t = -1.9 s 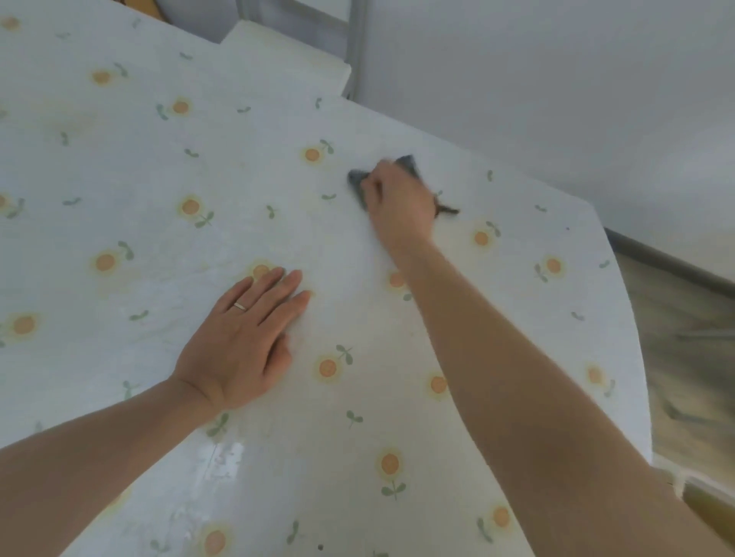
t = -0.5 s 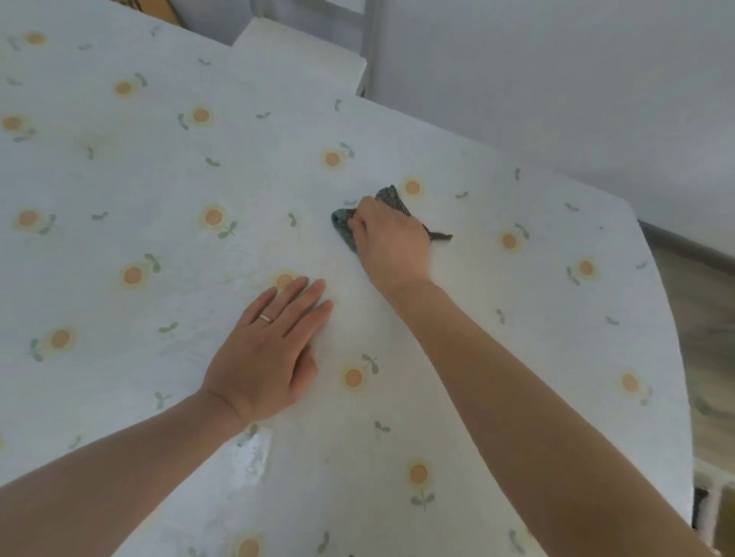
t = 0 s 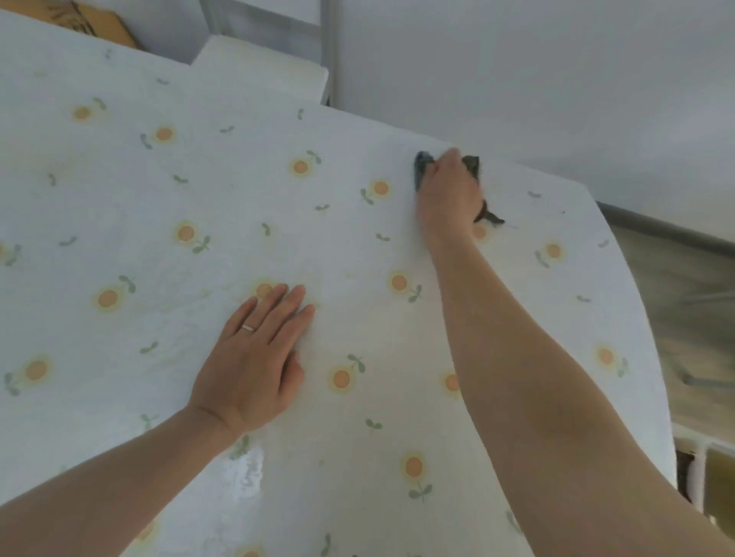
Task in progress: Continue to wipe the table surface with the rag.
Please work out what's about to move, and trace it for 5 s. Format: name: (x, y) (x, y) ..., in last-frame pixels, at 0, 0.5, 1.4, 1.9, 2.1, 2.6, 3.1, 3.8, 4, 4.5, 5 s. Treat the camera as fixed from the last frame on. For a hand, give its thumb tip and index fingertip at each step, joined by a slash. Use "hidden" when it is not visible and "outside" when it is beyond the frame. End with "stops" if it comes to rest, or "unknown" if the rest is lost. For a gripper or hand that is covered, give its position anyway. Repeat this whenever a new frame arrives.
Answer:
dark gray rag: (426, 165) (366, 137) (249, 152) (337, 110) (274, 193) (285, 196) (333, 213) (374, 238) (327, 251) (361, 322) (189, 521)
left hand: (293, 352)/(303, 310) (289, 354)/(299, 311) (285, 356)/(293, 316) (287, 354)/(295, 313) (287, 357)/(295, 325) (167, 446)/(187, 391) (157, 441)/(190, 389) (152, 447)/(188, 390) stops
right hand: (441, 164)/(445, 175) (380, 126)/(388, 134) (259, 143)/(270, 151) (348, 102)/(360, 110) (285, 187)/(296, 195) (281, 191)/(302, 206) (314, 212)/(349, 206) (376, 221)/(396, 232) (334, 241)/(355, 257) (360, 312)/(391, 325) (180, 540)/(198, 530)

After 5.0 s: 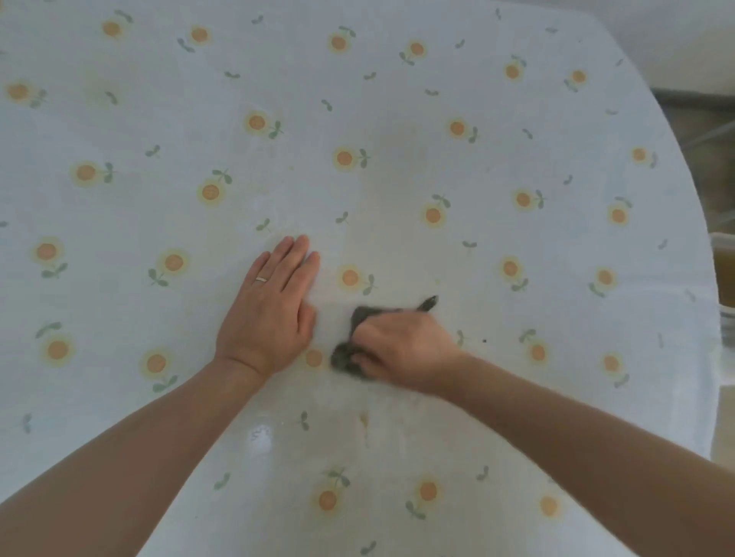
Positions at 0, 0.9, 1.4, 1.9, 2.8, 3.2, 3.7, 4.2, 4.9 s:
dark gray rag: (355, 339) (450, 199) (511, 262) (351, 323) (469, 321) (259, 434) (382, 389) (454, 416) (392, 488)
left hand: (302, 300)/(309, 255) (293, 299)/(298, 259) (291, 299)/(297, 279) (297, 303)/(299, 281) (297, 318)/(299, 276) (271, 396)/(285, 325) (237, 439)/(268, 358) (244, 457)/(250, 397) (225, 460)/(242, 399)
right hand: (355, 351)/(363, 345) (458, 182)/(471, 190) (528, 247)/(538, 266) (359, 316)/(376, 331) (482, 308)/(494, 324) (268, 441)/(283, 457) (398, 392)/(404, 402) (471, 413)/(475, 433) (408, 485)/(413, 510)

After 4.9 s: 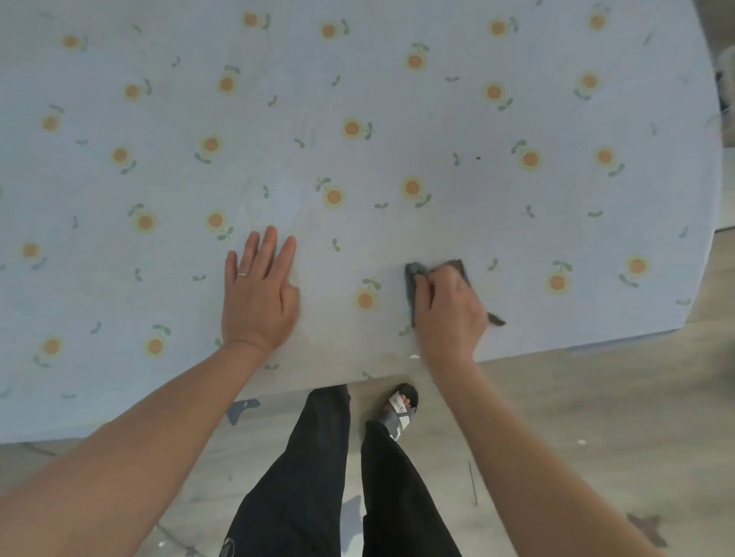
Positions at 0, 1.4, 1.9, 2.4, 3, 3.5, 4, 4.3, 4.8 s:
dark gray rag: (416, 279) (399, 324) (454, 269) (332, 334) (275, 353) (217, 392) (262, 359) (384, 317) (309, 354)
left hand: (282, 281)/(286, 241) (281, 282)/(283, 241) (283, 280)/(286, 241) (252, 285)/(257, 252) (176, 319)/(177, 282) (172, 320)/(176, 284) (168, 320)/(171, 286) stops
right hand: (428, 273)/(436, 293) (408, 325)/(413, 345) (467, 267)/(472, 288) (335, 327)/(354, 333) (278, 343)/(300, 350) (218, 394)/(241, 402) (249, 365)/(281, 368) (374, 310)/(398, 320) (302, 350)/(330, 360)

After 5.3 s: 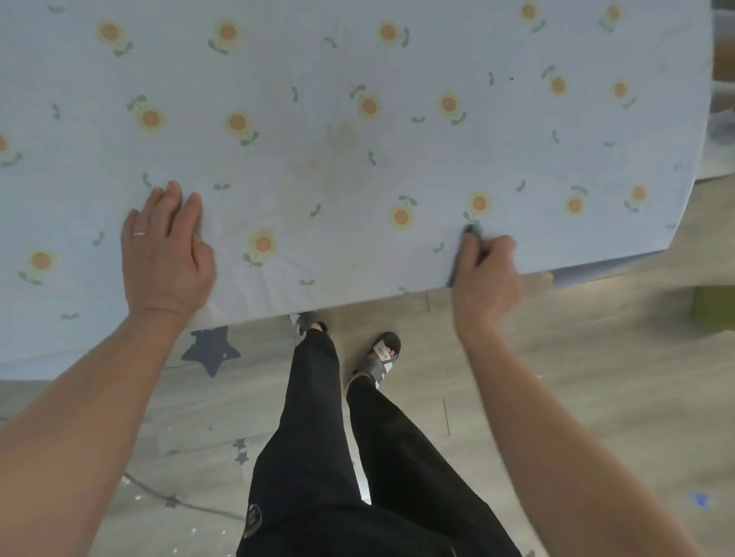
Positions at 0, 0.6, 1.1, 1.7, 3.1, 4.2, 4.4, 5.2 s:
dark gray rag: (473, 237) (391, 173) (352, 182) (331, 186) (280, 113) (348, 110) (223, 84) (218, 109)
left hand: (189, 233)/(184, 198) (190, 235)/(187, 198) (189, 235)/(186, 196) (185, 236)/(184, 196) (184, 238)/(184, 199) (190, 245)/(190, 204) (190, 244)/(191, 202) (184, 50)/(169, 4)
right hand: (478, 230)/(484, 256) (397, 162)/(413, 184) (352, 167)/(376, 181) (329, 167)/(354, 184) (285, 91)/(303, 113) (354, 84)/(374, 110) (223, 61)/(245, 82) (212, 95)/(242, 111)

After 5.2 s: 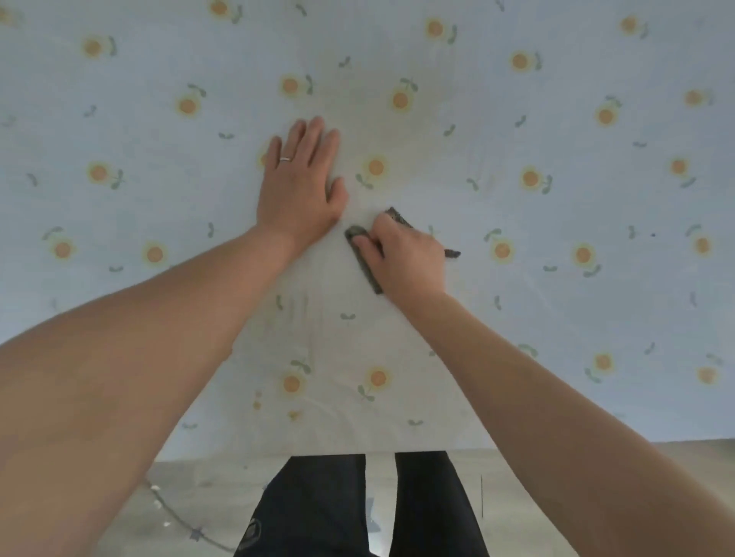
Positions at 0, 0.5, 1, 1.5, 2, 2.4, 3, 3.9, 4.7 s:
dark gray rag: (359, 243) (431, 156) (463, 145) (436, 196) (375, 158) (474, 67) (472, 54) (336, 77) (414, 53)
left hand: (335, 182)/(327, 136) (331, 117)/(320, 70) (328, 116)/(320, 72) (326, 115)/(319, 71) (320, 109)/(318, 72) (318, 105)/(320, 71) (308, 85)/(296, 52) (302, 28)/(299, 1) (302, 29)/outside
right hand: (358, 233)/(381, 246) (447, 133)/(457, 156) (475, 118)/(489, 147) (437, 181)/(459, 202) (377, 144)/(399, 160) (491, 44)/(499, 67) (491, 23)/(500, 50) (336, 58)/(356, 73) (417, 34)/(439, 50)

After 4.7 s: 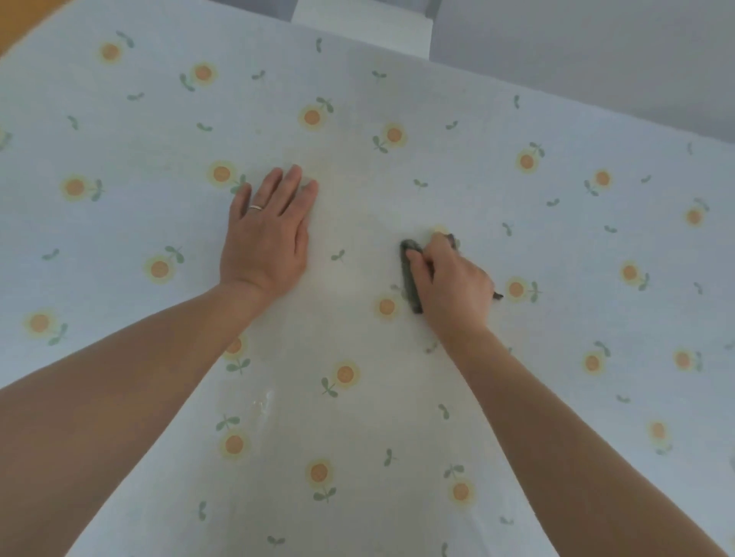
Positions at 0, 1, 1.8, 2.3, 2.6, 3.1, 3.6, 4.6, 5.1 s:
dark gray rag: (410, 264) (419, 126) (380, 150) (428, 63) (343, 200) (351, 92) (345, 38) (310, 152) (324, 49)
right hand: (417, 250)/(436, 267) (437, 107)/(441, 124) (384, 131)/(402, 144) (442, 38)/(451, 58) (334, 184)/(356, 189) (357, 70)/(375, 83) (351, 8)/(369, 22) (313, 131)/(330, 141) (330, 25)/(344, 36)

